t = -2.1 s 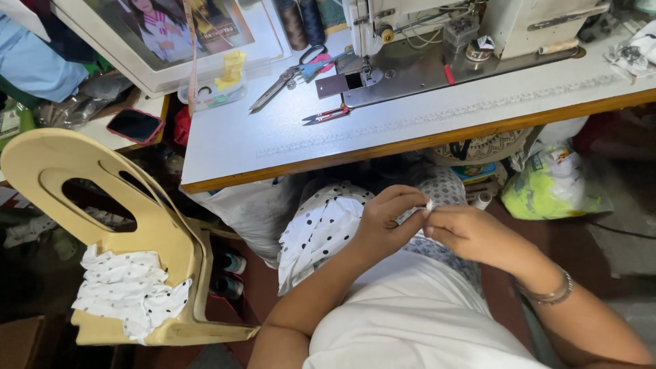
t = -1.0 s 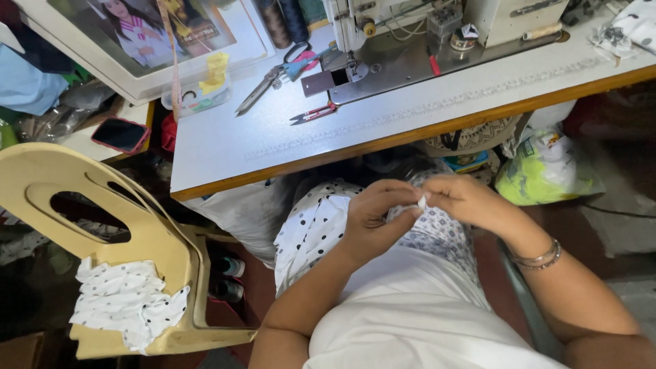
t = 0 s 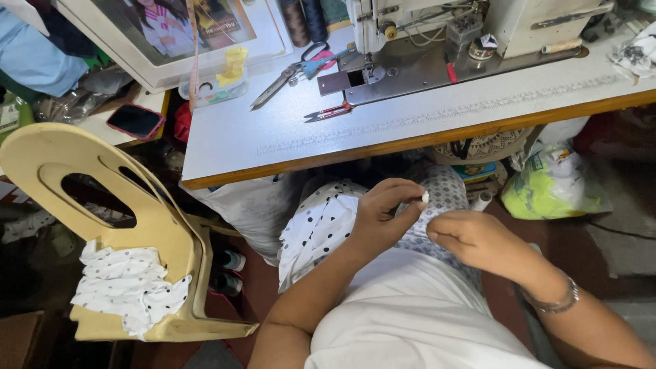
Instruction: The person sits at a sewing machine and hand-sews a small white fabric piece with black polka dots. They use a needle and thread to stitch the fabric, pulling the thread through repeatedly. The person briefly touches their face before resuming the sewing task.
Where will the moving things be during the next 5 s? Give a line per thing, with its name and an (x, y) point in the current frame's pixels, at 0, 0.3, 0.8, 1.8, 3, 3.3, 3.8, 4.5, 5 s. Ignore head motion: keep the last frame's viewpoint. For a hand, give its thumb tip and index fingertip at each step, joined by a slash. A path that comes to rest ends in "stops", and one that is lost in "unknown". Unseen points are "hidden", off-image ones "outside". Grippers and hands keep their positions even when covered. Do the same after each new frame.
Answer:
small metal bobbin with white thread: (425, 198) (428, 211) (428, 208) (428, 208) (431, 210) (427, 206) (430, 207) (428, 199) (424, 196)
left hand: (422, 202)/(424, 193) (425, 211)/(430, 204) (424, 211)/(428, 204) (425, 211)/(429, 204) (428, 212)/(433, 204) (424, 209)/(427, 203) (425, 209)/(431, 202) (424, 202)/(426, 192) (423, 201)/(424, 191)
right hand: (432, 232)/(430, 237) (444, 198)/(437, 204) (442, 200)/(445, 213) (448, 208)/(445, 219) (432, 216)/(436, 223) (436, 221)/(445, 233) (439, 223)/(434, 230) (429, 215)/(430, 223) (427, 224)/(427, 227)

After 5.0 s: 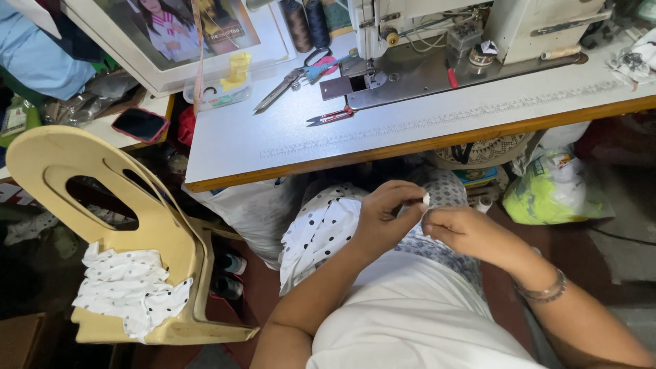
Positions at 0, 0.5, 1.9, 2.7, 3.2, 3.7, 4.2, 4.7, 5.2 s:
small metal bobbin with white thread: (425, 200) (426, 199) (417, 199) (430, 218) (431, 215) (429, 214) (430, 214) (429, 212) (427, 210)
left hand: (424, 204)/(425, 194) (424, 206)/(426, 197) (415, 204)/(417, 197) (429, 221)/(430, 212) (427, 219)/(430, 209) (426, 217)/(429, 207) (428, 217)/(431, 210) (424, 214)/(428, 206) (424, 212)/(427, 203)
right hand: (428, 227)/(428, 231) (426, 230)/(425, 234) (438, 226)/(441, 237) (439, 201)/(441, 211) (438, 195)/(433, 199) (440, 198)/(438, 207) (445, 203)/(437, 207) (437, 214)/(433, 222) (437, 220)/(438, 228)

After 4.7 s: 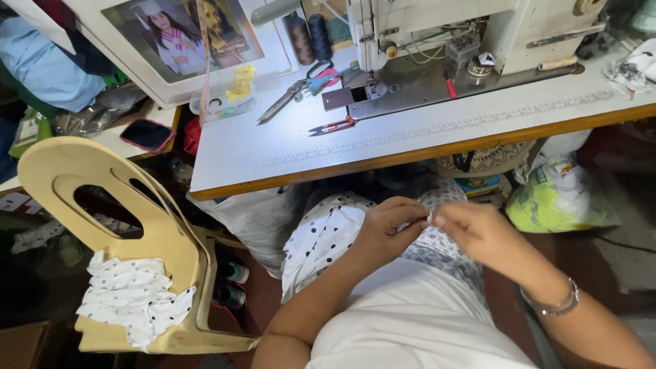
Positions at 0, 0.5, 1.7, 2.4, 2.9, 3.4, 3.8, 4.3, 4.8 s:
small metal bobbin with white thread: (429, 218) (428, 216) (428, 225) (423, 202) (433, 159) (409, 137) (388, 124) (363, 118) (355, 123)
left hand: (425, 220)/(429, 213) (425, 218)/(428, 209) (424, 226)/(427, 217) (420, 207)/(422, 198) (430, 166)/(433, 156) (407, 143)/(409, 135) (387, 128)/(388, 124) (365, 121)/(363, 113) (356, 126)/(354, 118)
right hand: (438, 221)/(434, 229) (438, 226)/(439, 234) (440, 201)/(439, 211) (429, 226)/(432, 236) (435, 203)/(434, 211) (415, 172)/(426, 183) (401, 165)/(419, 173) (386, 156)/(379, 165) (371, 152)/(363, 159)

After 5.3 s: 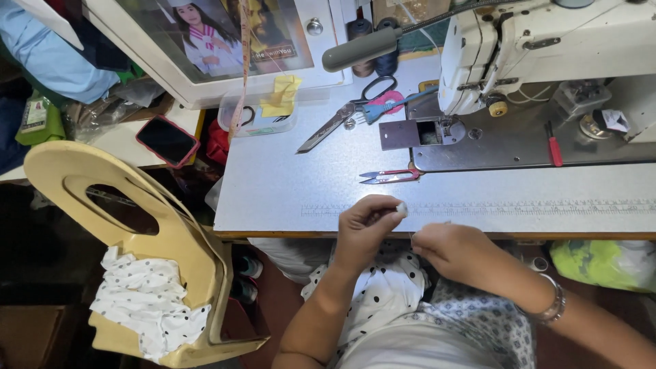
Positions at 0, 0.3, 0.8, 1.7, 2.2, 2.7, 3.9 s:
small metal bobbin with white thread: (401, 209) (348, 213) (266, 242) (201, 271) (214, 269) (202, 279) (444, 328)
red thread snips: (390, 176) (390, 176) (387, 184) (487, 253) (467, 278) hidden (615, 273)
left hand: (403, 211)/(401, 201) (344, 219)/(340, 207) (263, 251)/(260, 233) (199, 282)/(197, 261) (211, 282)/(208, 260) (199, 292)/(196, 268) (444, 330)/(440, 303)
right hand: (422, 245)/(411, 245) (411, 189)/(399, 189) (380, 246)/(375, 206) (487, 262)/(492, 248) (467, 282)/(474, 276) (452, 277)/(462, 281) (451, 344)/(446, 334)

